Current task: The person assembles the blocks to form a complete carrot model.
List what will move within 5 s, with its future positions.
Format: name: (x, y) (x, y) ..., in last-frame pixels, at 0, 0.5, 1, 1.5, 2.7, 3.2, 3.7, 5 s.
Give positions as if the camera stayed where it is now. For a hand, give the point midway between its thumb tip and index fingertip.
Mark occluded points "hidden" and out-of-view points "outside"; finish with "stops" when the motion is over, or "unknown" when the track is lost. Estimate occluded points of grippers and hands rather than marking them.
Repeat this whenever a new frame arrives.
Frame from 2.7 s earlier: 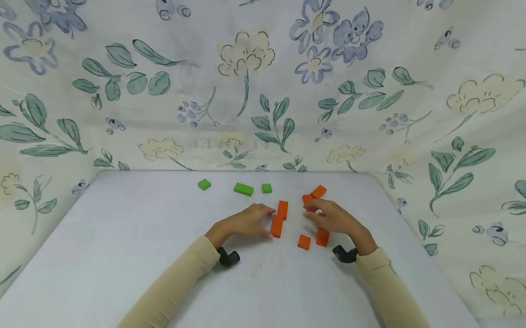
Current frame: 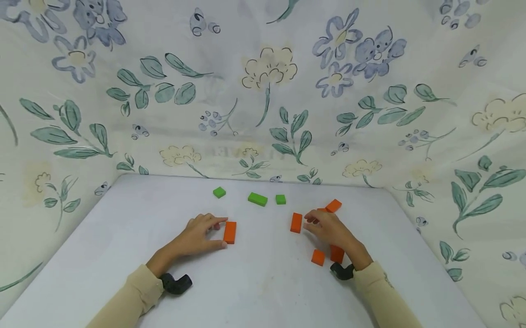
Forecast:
orange rectangular block: (230, 232) (231, 232) (231, 231) (231, 231) (234, 231) (239, 232) (243, 235) (243, 234)
orange rectangular block: (296, 222) (297, 222) (296, 221) (295, 221) (272, 225) (256, 233) stops
left hand: (222, 232) (223, 232) (223, 233) (223, 232) (226, 231) (230, 234) stops
right hand: (299, 224) (296, 222) (292, 223) (292, 224) (269, 227) (252, 234) (248, 236) (253, 230)

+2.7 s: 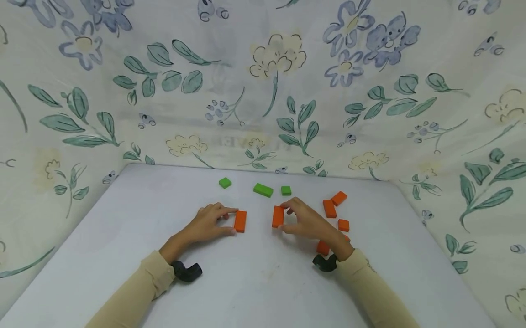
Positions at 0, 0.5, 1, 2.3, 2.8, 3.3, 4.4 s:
orange rectangular block: (278, 217) (262, 224) stops
right hand: (274, 218) (258, 225) (254, 227) (259, 221) (315, 200) (333, 209) (327, 209)

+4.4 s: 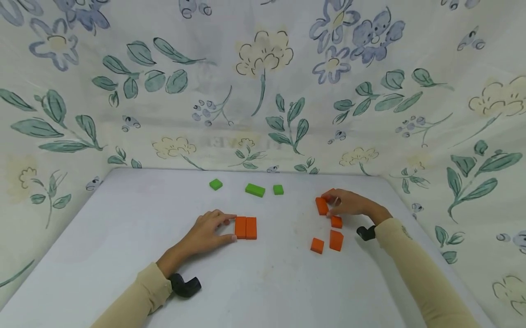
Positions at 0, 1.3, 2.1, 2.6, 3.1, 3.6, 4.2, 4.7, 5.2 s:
orange rectangular block: (322, 206) (282, 217) (262, 226) (261, 228) (262, 228) (262, 227) (263, 228) (267, 229) (271, 225)
right hand: (319, 207) (280, 219) (259, 228) (258, 229) (257, 229) (258, 229) (268, 221) (312, 237) (314, 249)

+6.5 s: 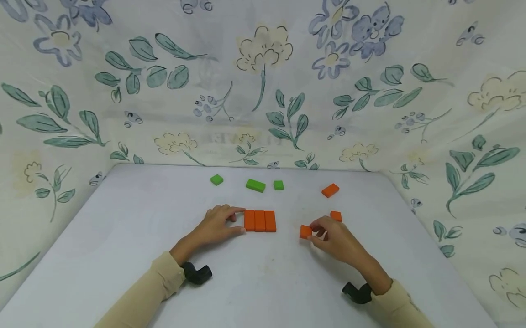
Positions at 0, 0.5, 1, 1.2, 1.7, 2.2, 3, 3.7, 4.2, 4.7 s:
small orange square block: (306, 232) (272, 234) (257, 234) stops
right hand: (305, 236) (271, 236) (256, 236) (254, 236) (253, 237) (254, 238) (308, 212) (337, 217) stops

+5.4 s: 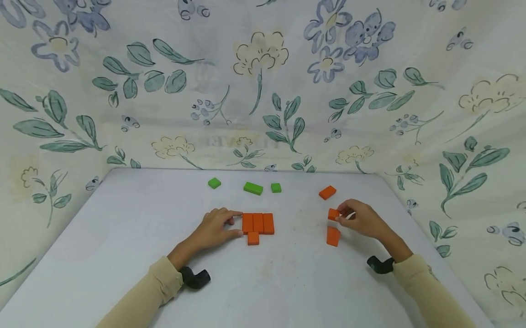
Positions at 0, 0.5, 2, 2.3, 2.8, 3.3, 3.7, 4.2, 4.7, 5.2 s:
small orange square block: (334, 214) (319, 217) (267, 234) (265, 236) stops
right hand: (333, 216) (319, 220) (266, 236) (264, 237) (263, 238) (263, 239) (262, 239) (263, 238) (262, 233) (262, 234)

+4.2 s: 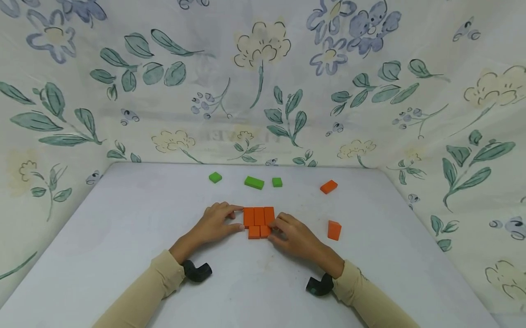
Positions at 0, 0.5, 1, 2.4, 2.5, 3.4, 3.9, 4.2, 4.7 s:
orange rectangular block: (329, 187) (329, 187) (329, 187) (330, 188) (330, 189) (327, 181) (318, 181) (313, 186) (299, 201)
right hand: (264, 233) (263, 228) (263, 229) (331, 187) (331, 189) (328, 185) (318, 185) (315, 190) (302, 204)

